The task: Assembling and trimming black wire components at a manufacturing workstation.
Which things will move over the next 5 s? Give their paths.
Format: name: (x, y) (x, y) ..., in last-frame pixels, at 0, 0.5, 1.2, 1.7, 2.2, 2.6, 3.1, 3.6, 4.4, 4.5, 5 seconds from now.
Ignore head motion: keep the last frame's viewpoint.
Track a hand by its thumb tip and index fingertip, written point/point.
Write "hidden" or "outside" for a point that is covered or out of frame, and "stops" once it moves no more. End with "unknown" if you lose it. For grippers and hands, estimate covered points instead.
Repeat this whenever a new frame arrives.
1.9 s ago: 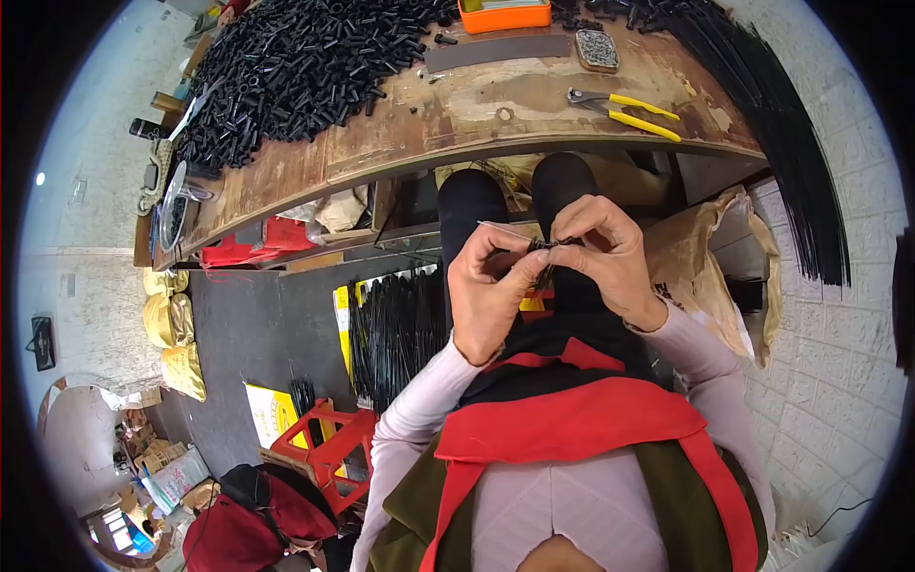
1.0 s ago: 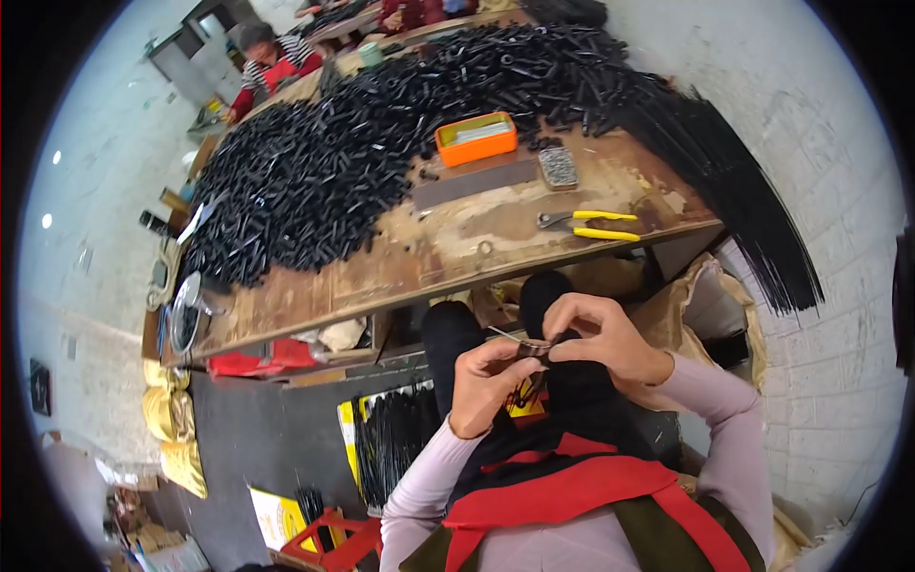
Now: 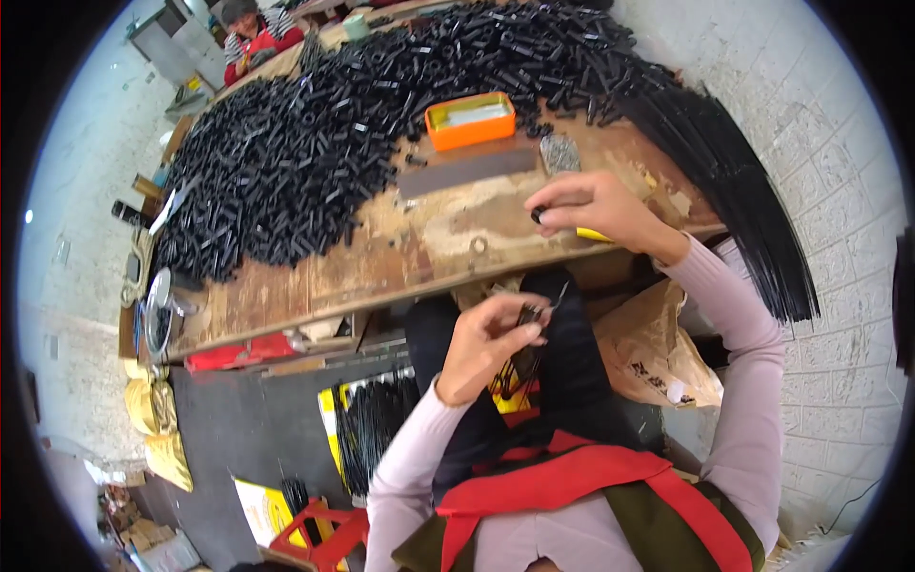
wired bundle of black umbrella ribs: (523, 355) (539, 387) (544, 402) (553, 389) (570, 386) (530, 399) (492, 394) (478, 393) (481, 360) (484, 346) (491, 341)
round black plastic hub: (539, 214) (569, 305) (582, 331) (586, 335) (591, 338) (525, 321) (437, 321) (428, 336) (436, 294) (445, 282) (466, 297)
left hand: (536, 330)/(540, 304) (562, 353)/(569, 304) (571, 360)/(577, 330) (560, 348)/(564, 332) (571, 347)/(577, 341) (540, 348)/(519, 332) (461, 345)/(441, 303) (456, 352)/(431, 316) (453, 302)/(454, 290) (461, 290)/(462, 280) (494, 303)/(477, 289)
right hand: (549, 218)/(532, 208) (586, 308)/(575, 297) (602, 335)/(594, 323) (598, 352)/(606, 331) (608, 355)/(608, 341) (534, 354)/(521, 312) (477, 374)/(478, 362) (466, 378)/(465, 367) (473, 353)/(476, 349) (482, 348)/(489, 341) (597, 238)/(598, 205)

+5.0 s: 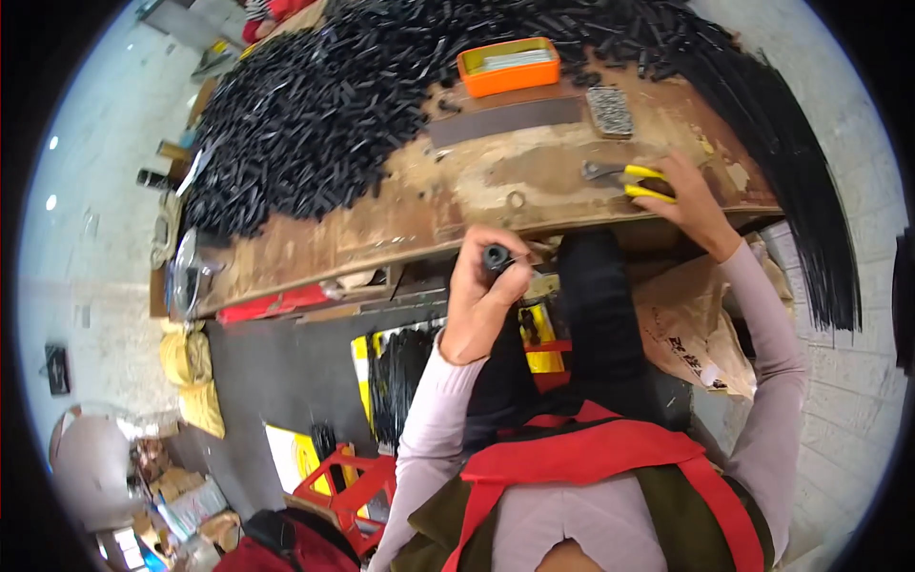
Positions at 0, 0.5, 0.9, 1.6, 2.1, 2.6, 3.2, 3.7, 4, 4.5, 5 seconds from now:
wired bundle of black umbrella ribs: (520, 307) (521, 386) (522, 412) (552, 399) (591, 381) (570, 381) (554, 396) (534, 392) (474, 353) (517, 326) (531, 358)
round black plastic hub: (496, 257) (505, 337) (505, 370) (533, 348) (579, 341) (567, 332) (536, 339) (522, 337) (435, 303) (501, 275) (514, 321)
yellow-handled cutting pliers: (636, 180) (608, 352) (592, 392) (621, 395) (660, 384) (664, 379) (622, 373) (604, 393) (625, 290) (587, 95) (613, 85)
left hand: (527, 266)/(509, 249) (547, 357)/(543, 289) (540, 390)/(546, 331) (566, 373)/(576, 322) (614, 369)/(618, 315) (606, 364)/(607, 306) (556, 364)/(568, 317) (546, 358)/(547, 332) (472, 312)/(491, 282) (527, 283)/(534, 264) (531, 330)/(544, 302)
right hand: (644, 201)/(648, 165) (618, 331)/(590, 286) (609, 336)/(576, 309) (644, 373)/(632, 337) (668, 356)/(663, 325) (653, 356)/(658, 318) (620, 366)/(624, 337) (610, 383)/(622, 369) (631, 265)/(632, 245) (619, 110)/(611, 99) (623, 104)/(630, 96)

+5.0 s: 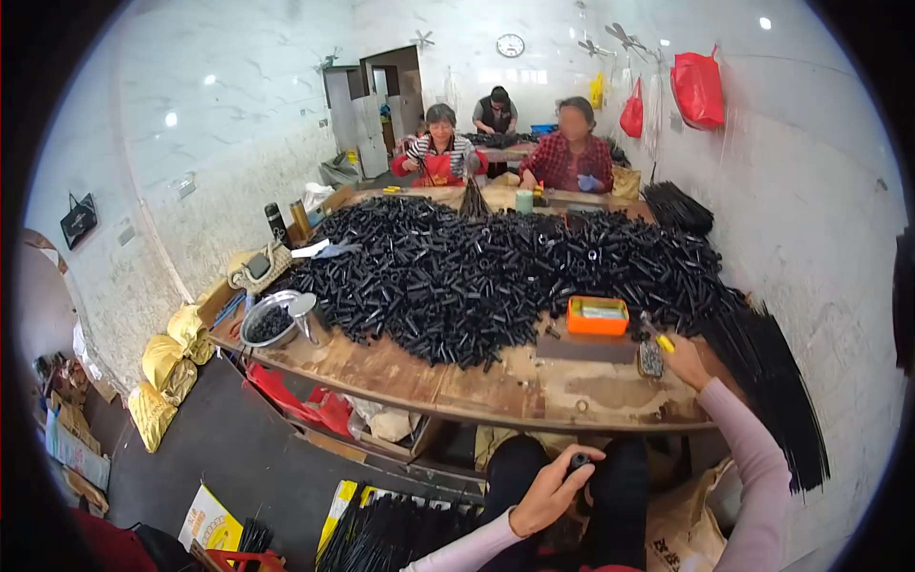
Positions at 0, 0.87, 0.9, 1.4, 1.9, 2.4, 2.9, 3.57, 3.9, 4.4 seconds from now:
wired bundle of black umbrella ribs: (583, 489) (584, 510) (581, 513) (600, 506) (585, 512) (572, 511) (574, 512) (577, 512) (576, 512) (569, 508)
round black plastic hub: (579, 462) (587, 478) (584, 479) (612, 461) (595, 466) (576, 467) (582, 467) (588, 468) (587, 468) (581, 458)
yellow-handled cutting pliers: (659, 337) (661, 327) (662, 330) (661, 444) (648, 448) (627, 448) (629, 444) (632, 446) (632, 444) (617, 434)
left hand: (591, 467)/(600, 454) (586, 482)/(603, 463) (584, 479)/(599, 461) (611, 464)/(627, 444) (597, 471)/(616, 455) (572, 469)/(597, 447) (582, 469)/(601, 445) (589, 472)/(606, 445) (585, 472)/(607, 446) (574, 455)/(596, 435)
right hand: (661, 352)/(666, 346) (654, 349)/(658, 346) (653, 351)/(657, 348) (634, 470)/(638, 460) (624, 478)/(622, 467) (598, 478)/(600, 469) (601, 474)/(597, 471) (608, 473)/(603, 469) (603, 476)/(599, 472) (609, 467)/(615, 462)

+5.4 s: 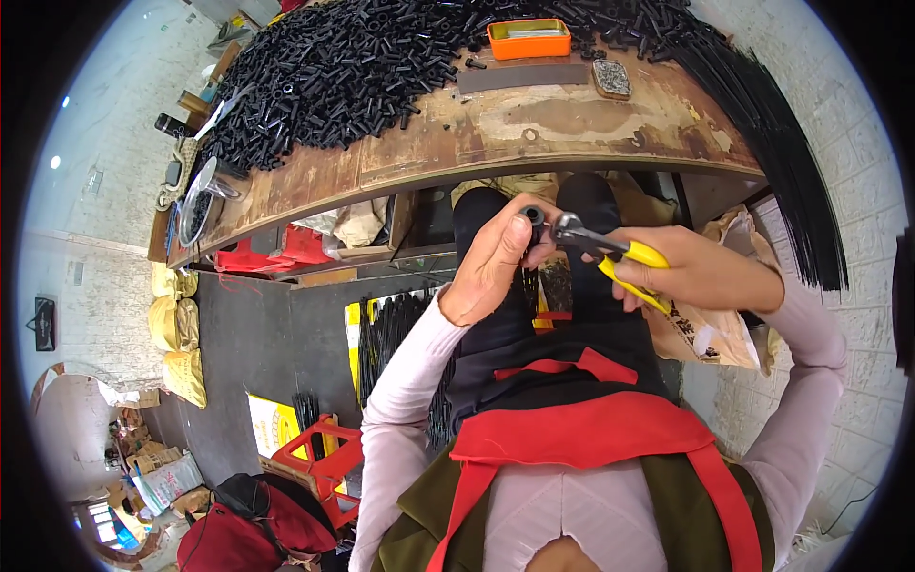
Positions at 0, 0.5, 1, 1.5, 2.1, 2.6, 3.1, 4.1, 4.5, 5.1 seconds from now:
wired bundle of black umbrella ribs: (529, 279) (544, 278) (285, 319) (356, 366) hidden hidden hidden hidden hidden hidden
yellow-handled cutting pliers: (612, 255) (619, 242) (701, 107) (691, 111) (675, 123) (684, 123) stops
loose bundle of black umbrella ribs: hidden hidden hidden hidden hidden hidden (779, 148) outside outside (635, 124)
left hand: (524, 217)/(559, 231) (542, 217)/(572, 228) (168, 163)/(217, 128) (354, 315)/(346, 307) (546, 273)/(562, 267) (579, 303)/(590, 297) (596, 308)/(607, 302) (584, 278)/(599, 274) outside (155, 120)/(164, 101)
right hand: (616, 271)/(623, 281) (621, 262)/(609, 245) (709, 116)/(711, 101) (702, 119)/(700, 105) (710, 146)/(708, 143) (772, 143)/(777, 139) (772, 141)/(778, 146) outside outside (668, 138)/(655, 180)

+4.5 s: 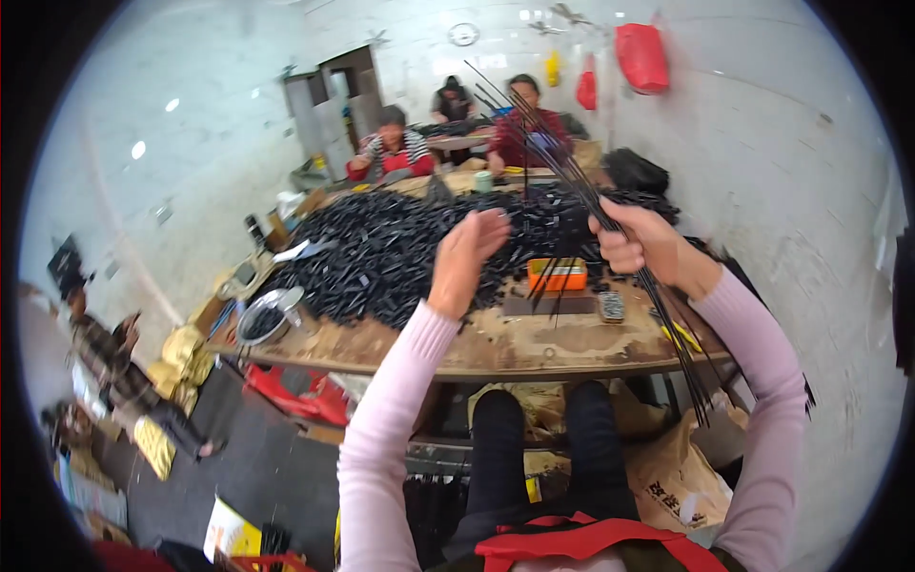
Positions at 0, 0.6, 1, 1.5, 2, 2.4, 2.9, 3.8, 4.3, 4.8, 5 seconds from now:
loose bundle of black umbrella ribs: (615, 229) (621, 336) (578, 293) (512, 352) (498, 390) (486, 474) (464, 521) (479, 546) (508, 515) (517, 400) (519, 391)
left hand: (480, 218)/(506, 220) (299, 222)/(313, 215) (456, 285)/(482, 289) (514, 350)/(534, 353) (492, 405)/(531, 413) (467, 470)/(516, 469) (471, 545)/(500, 524) (465, 556)/(513, 547) (491, 440)/(540, 459) (490, 422)/(502, 405) (510, 393)/(520, 371)
right hand: (606, 199)/(599, 230) (639, 341)/(631, 367) (570, 266)/(555, 265) (560, 263)/(571, 282) (490, 303)/(466, 297) (485, 369)/(450, 367) (456, 487)/(434, 449) (470, 509)/(442, 471) outside/(483, 565) (511, 430)/(502, 418) (509, 433)/(501, 422)

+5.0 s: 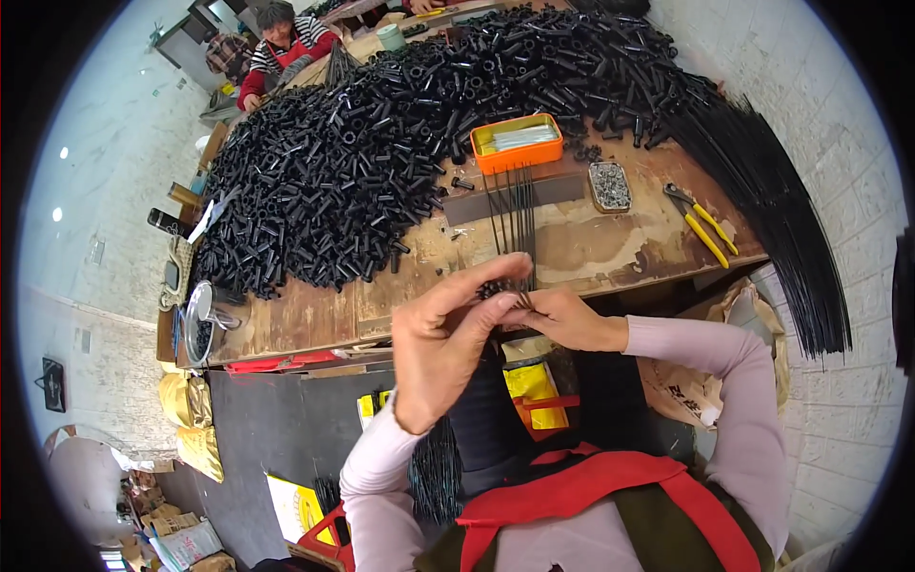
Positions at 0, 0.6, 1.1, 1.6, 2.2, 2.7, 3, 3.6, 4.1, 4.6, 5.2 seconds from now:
loose bundle of black umbrella ribs: (515, 279) (515, 296) (525, 325) (514, 313) (519, 277) (511, 277) (530, 288) (557, 396) (561, 404) (565, 373) (566, 334)
left hand: (508, 302)/(513, 268) (509, 334)/(509, 298) (529, 377)/(524, 363) (519, 363)/(515, 341) (488, 246)/(523, 247) (497, 263)/(536, 239) (495, 227)/(550, 220) (562, 433)/(566, 418) (573, 436)/(582, 429) (576, 425)/(587, 416) (580, 395)/(590, 382)
right hand: (514, 324)/(502, 311) (511, 333)/(496, 322) (531, 369)/(519, 363) (519, 361)/(506, 357) (475, 182)/(447, 178) (461, 120)/(424, 140) (469, 112)/(431, 144) (559, 440)/(544, 438) (608, 364)/(593, 351) (547, 293)/(509, 328) (534, 266)/(506, 259)

